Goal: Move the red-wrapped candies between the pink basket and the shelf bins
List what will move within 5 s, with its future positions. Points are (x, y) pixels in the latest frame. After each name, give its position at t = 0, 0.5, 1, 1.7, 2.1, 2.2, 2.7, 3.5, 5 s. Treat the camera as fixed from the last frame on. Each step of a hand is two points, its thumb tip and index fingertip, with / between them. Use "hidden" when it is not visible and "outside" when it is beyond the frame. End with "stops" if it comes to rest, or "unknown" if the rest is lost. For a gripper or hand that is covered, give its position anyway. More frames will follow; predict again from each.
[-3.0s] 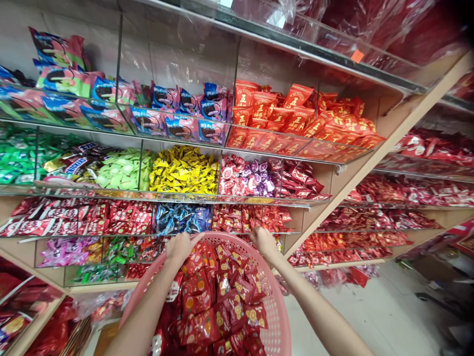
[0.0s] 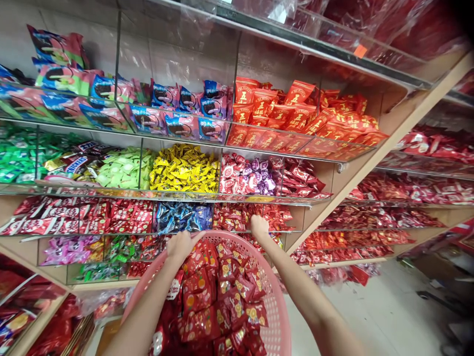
right hand: (254, 222)/(253, 223) (261, 257)/(263, 262) (264, 287)/(261, 291) (243, 227)/(248, 226) (236, 226)/(242, 217) (236, 226)/(242, 217) (244, 227)/(249, 221) (266, 316)/(266, 310) (237, 225)/(235, 211)

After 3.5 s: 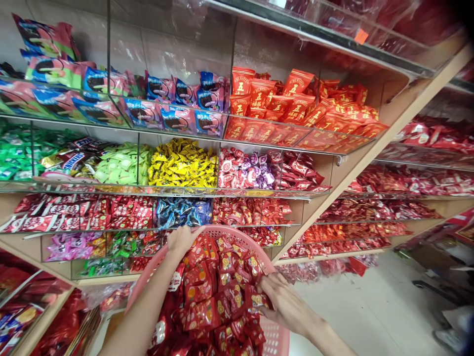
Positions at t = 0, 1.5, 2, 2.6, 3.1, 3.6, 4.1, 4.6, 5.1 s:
right hand: (266, 305)/(265, 299) (236, 219)/(235, 206) (238, 220)/(237, 214) (219, 222)/(232, 210) unknown

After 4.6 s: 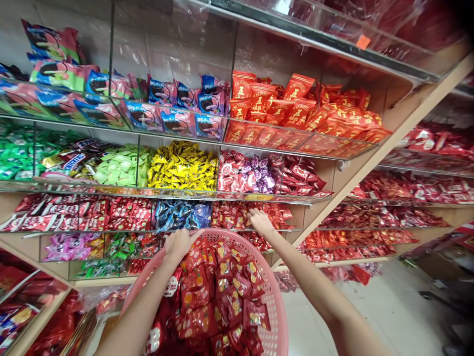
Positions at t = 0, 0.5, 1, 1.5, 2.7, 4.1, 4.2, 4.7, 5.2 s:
red-wrapped candy packet: hidden (236, 244) (248, 236) hidden hidden hidden hidden hidden hidden
right hand: (252, 218)/(248, 219) (243, 243)/(246, 248) (249, 231)/(254, 241) (236, 221)/(243, 216) (240, 215)/(247, 213) (244, 237)/(251, 243) (245, 227)/(248, 229) (228, 228)/(230, 218) (231, 227)/(232, 220)

